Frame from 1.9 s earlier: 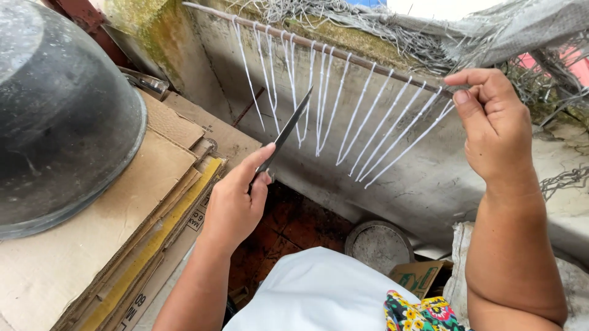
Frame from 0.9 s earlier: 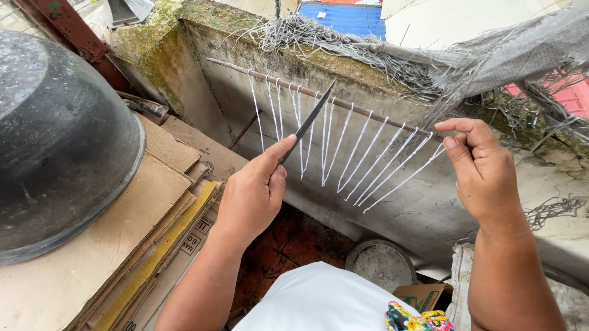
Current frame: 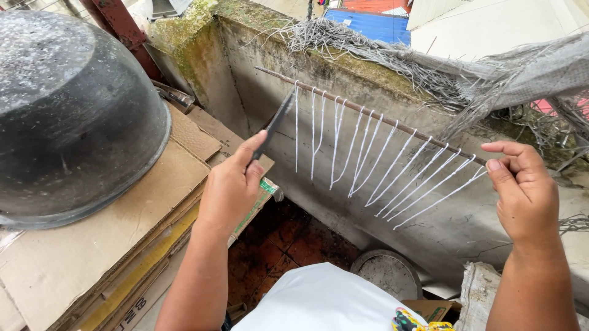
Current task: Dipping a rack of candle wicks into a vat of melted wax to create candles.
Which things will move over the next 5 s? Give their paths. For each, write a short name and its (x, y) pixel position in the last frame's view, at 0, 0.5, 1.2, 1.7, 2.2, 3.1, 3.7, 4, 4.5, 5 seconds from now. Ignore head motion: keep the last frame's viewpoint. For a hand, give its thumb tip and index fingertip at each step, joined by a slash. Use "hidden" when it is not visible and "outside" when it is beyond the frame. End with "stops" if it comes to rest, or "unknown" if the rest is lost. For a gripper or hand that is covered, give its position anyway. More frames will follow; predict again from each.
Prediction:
wooden rod with hanging white wicks: (373, 138) (373, 145) (386, 128) (390, 133) (374, 144) (368, 141) (370, 142) (373, 143) (374, 180) (447, 215)
knife with black handle: (271, 129) (285, 132) (304, 172) (298, 194) (365, 150) (340, 133) (371, 158) (323, 138) (272, 109) (289, 88)
left hand: (253, 167)/(262, 133) (263, 169)/(276, 136) (284, 196)/(298, 175) (270, 213)/(293, 194) (323, 191)/(350, 157) (310, 177)/(328, 141) (317, 195)/(352, 164) (307, 184)/(311, 145) (274, 144)/(255, 109) (305, 115)/(285, 93)
right hand: (492, 162)/(485, 148) (494, 168)/(489, 153) (526, 156)/(522, 140) (520, 157)/(517, 142) (488, 170)/(482, 156) (486, 169)/(480, 156) (483, 168)/(477, 154) (487, 174)/(481, 162) (496, 219)/(483, 206) outside

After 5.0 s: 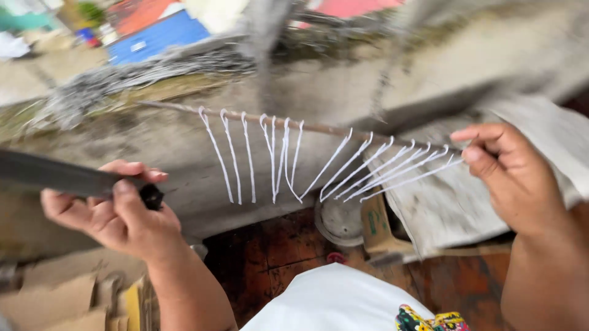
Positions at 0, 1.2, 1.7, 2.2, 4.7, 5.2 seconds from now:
knife with black handle: (69, 177) outside outside outside hidden hidden
left hand: (120, 182)/(68, 187) outside outside outside unknown

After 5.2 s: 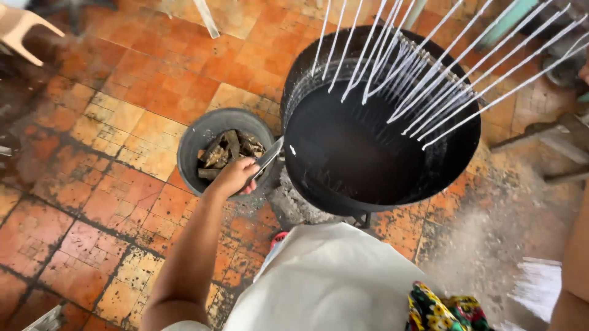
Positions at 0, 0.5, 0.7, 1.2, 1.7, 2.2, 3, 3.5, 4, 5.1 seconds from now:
wooden rod with hanging white wicks: hidden (452, 49) (459, 33) (471, 26) (464, 30) (463, 25) (443, 34) (444, 35) (416, 75) (399, 87)
knife with black handle: (265, 160) (299, 132) (299, 149) (444, 84) (393, 133) (393, 74) (387, 41) (346, 133) outside outside
left hand: (257, 168)/(259, 168) (281, 146)/(291, 130) (269, 167)/(291, 147) (405, 122)/(431, 81) (361, 149)/(387, 133) (367, 110)/(387, 76) (357, 90)/(374, 41) (320, 151)/(341, 131) (375, 52)/(392, 31) (382, 36)/(375, 35)

